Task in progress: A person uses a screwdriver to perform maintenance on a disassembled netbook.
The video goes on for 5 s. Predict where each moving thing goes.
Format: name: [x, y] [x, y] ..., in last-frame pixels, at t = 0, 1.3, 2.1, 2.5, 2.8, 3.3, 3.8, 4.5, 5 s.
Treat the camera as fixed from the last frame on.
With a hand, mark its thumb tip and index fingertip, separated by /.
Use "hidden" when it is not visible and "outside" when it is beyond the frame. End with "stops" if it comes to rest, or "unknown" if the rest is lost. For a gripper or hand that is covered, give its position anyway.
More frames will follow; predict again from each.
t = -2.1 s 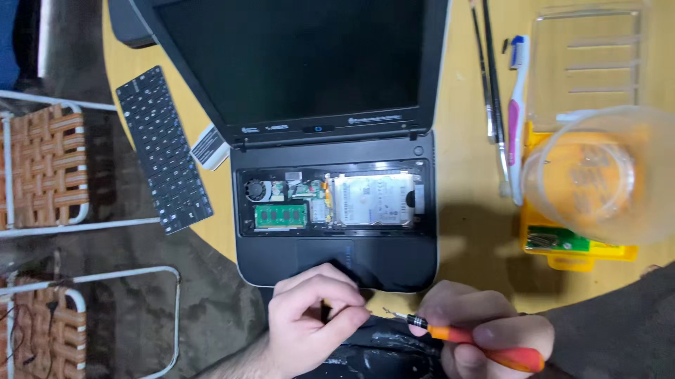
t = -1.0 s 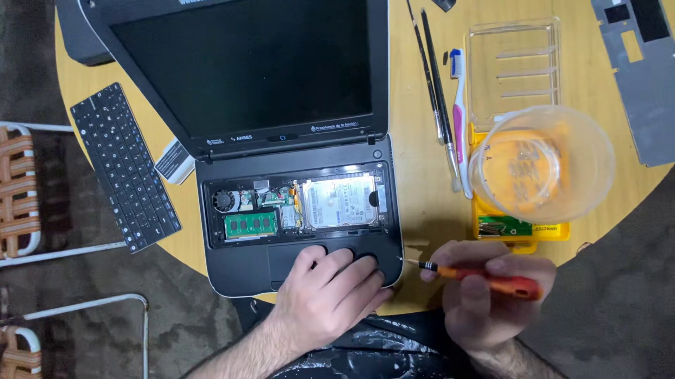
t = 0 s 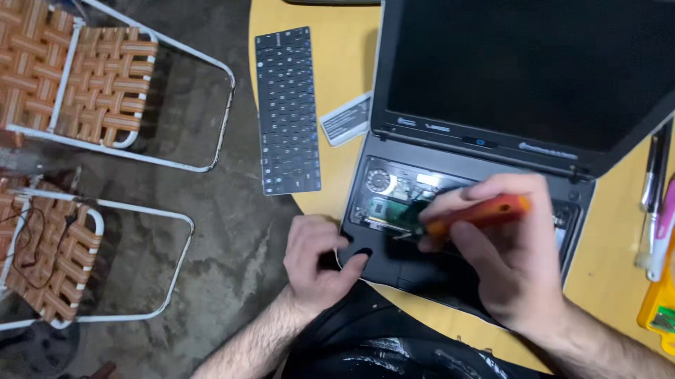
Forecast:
orange and red screwdriver: [469, 216] [402, 225] [389, 232] [393, 235] [395, 230] [397, 233] [398, 226] [398, 216] [397, 227]
left hand: [364, 254]/[343, 244] [374, 252]/[336, 204] [370, 240]/[335, 201] [371, 238]/[335, 201] [372, 241]/[335, 201] [375, 242]/[348, 210] [378, 246]/[354, 216] [369, 233]/[340, 211] [368, 237]/[338, 209]
right hand: [461, 224]/[474, 196] [389, 236]/[413, 214] [367, 234]/[380, 230] [369, 235]/[380, 239] [378, 233]/[395, 231] [375, 232]/[388, 241] [383, 233]/[399, 222] [387, 225]/[407, 206] [379, 230]/[394, 227]

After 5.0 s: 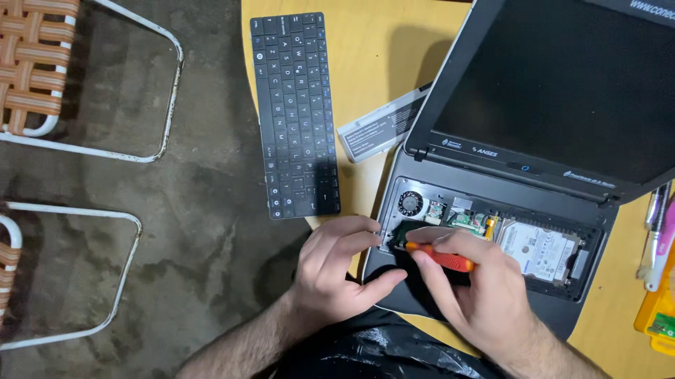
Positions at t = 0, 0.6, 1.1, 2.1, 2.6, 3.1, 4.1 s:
orange and red screwdriver: [437, 256] [406, 251] [414, 250] [409, 263] [415, 270] hidden hidden
left hand: [407, 269]/[376, 241] [407, 253]/[403, 240] [408, 265]/[400, 238] [407, 257]/[389, 248] [408, 261]/[393, 218] [405, 260]/[403, 239] [408, 252]/[389, 247]
right hand: [416, 259]/[432, 256] [413, 266]/[403, 221] [383, 278]/[397, 249] [420, 291]/[389, 268] [420, 287]/[400, 276] [422, 291]/[398, 277] [417, 285]/[396, 263]

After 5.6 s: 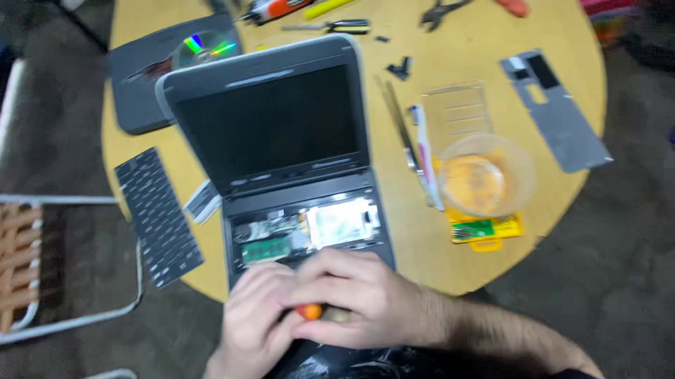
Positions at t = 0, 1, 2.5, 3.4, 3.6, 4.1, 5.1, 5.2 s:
orange and red screwdriver: [310, 312] [494, 181] [402, 244] [387, 270] [380, 275] [369, 281] [364, 287] [363, 288]
left hand: [307, 314]/[309, 297] [443, 281]/[424, 279] [336, 270]/[343, 260] [335, 291]/[323, 291] [327, 288]/[318, 288] [320, 289]/[310, 293] [319, 291]/[309, 286] [318, 291]/[306, 288]
right hand: [290, 328]/[284, 295] [488, 186]/[483, 171] [396, 239]/[410, 214] [399, 263]/[420, 243] [394, 276]/[408, 257] [390, 278]/[401, 274] [361, 293]/[395, 290] [361, 292]/[394, 289]

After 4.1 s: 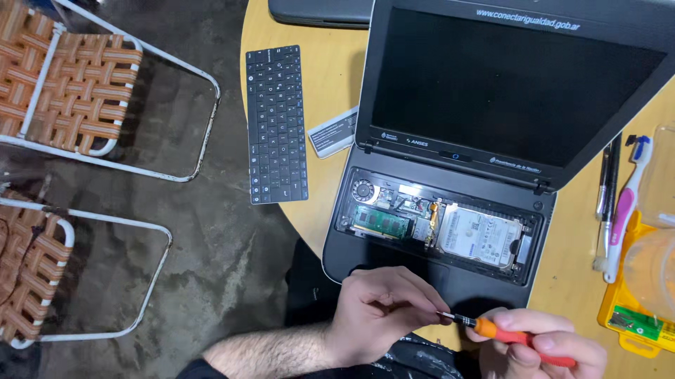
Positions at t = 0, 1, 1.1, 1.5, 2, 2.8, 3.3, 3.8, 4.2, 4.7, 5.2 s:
orange and red screwdriver: [506, 335] [502, 342] [500, 341] [504, 342] [515, 340] [500, 209] [382, 134] [370, 141] stops
left hand: [445, 313]/[436, 315] [436, 309]/[433, 303] [434, 309]/[429, 303] [436, 312]/[431, 304] [443, 307]/[440, 300] [348, 182]/[354, 182] [341, 166]/[349, 158] [341, 165]/[347, 159] [343, 166]/[350, 160] stops
right hand: [525, 338]/[539, 341] [500, 349]/[537, 362] [499, 346]/[537, 362] [504, 345]/[540, 361] [497, 340]/[556, 344] [456, 212]/[531, 183] [365, 152]/[375, 113] [356, 158]/[364, 125] [355, 160]/[362, 128] [352, 164]/[357, 133] [352, 160]/[362, 134]

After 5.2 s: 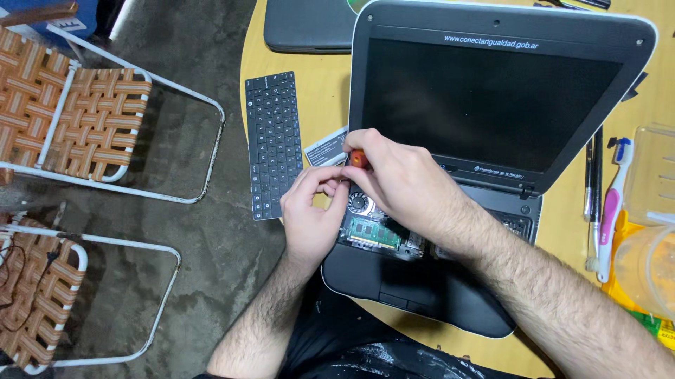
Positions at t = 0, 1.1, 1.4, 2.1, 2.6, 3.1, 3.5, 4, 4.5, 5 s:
orange and red screwdriver: [358, 160] [355, 160] [349, 160] [340, 161] [340, 170] [342, 166] [336, 168] [344, 164] [349, 167] [344, 169]
right hand: [345, 175]/[353, 150] [342, 174]/[351, 153] [352, 167]/[336, 145] [345, 165]/[329, 150] [329, 176]/[334, 164] [324, 177]/[341, 166] [327, 180]/[323, 162] [328, 176]/[354, 168] [326, 178]/[355, 167] [329, 174]/[318, 165]

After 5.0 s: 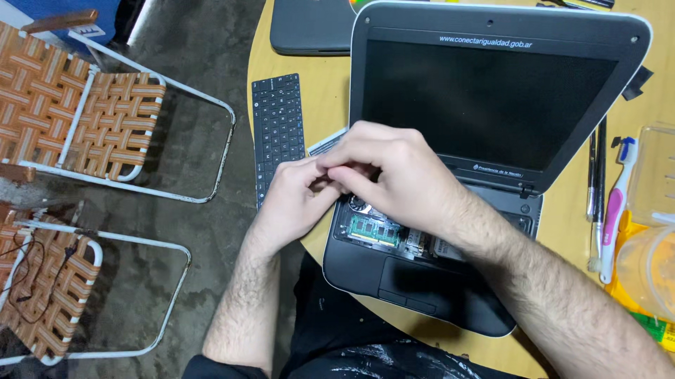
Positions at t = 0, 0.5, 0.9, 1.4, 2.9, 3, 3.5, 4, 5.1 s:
left hand: [346, 178]/[345, 179] [347, 178]/[344, 178] [345, 176]/[349, 170] [346, 180]/[352, 173] [350, 178]/[350, 177] [353, 178]/[351, 176] [360, 181]/[338, 182] [350, 173]/[332, 185] [351, 176]/[340, 185]
right hand: [328, 172]/[317, 163] [331, 167]/[332, 162] [334, 168]/[323, 159] [333, 169]/[326, 157] [329, 172]/[325, 164] [321, 181]/[337, 169] [327, 169]/[342, 162] [330, 170]/[354, 160] [332, 168]/[343, 157]

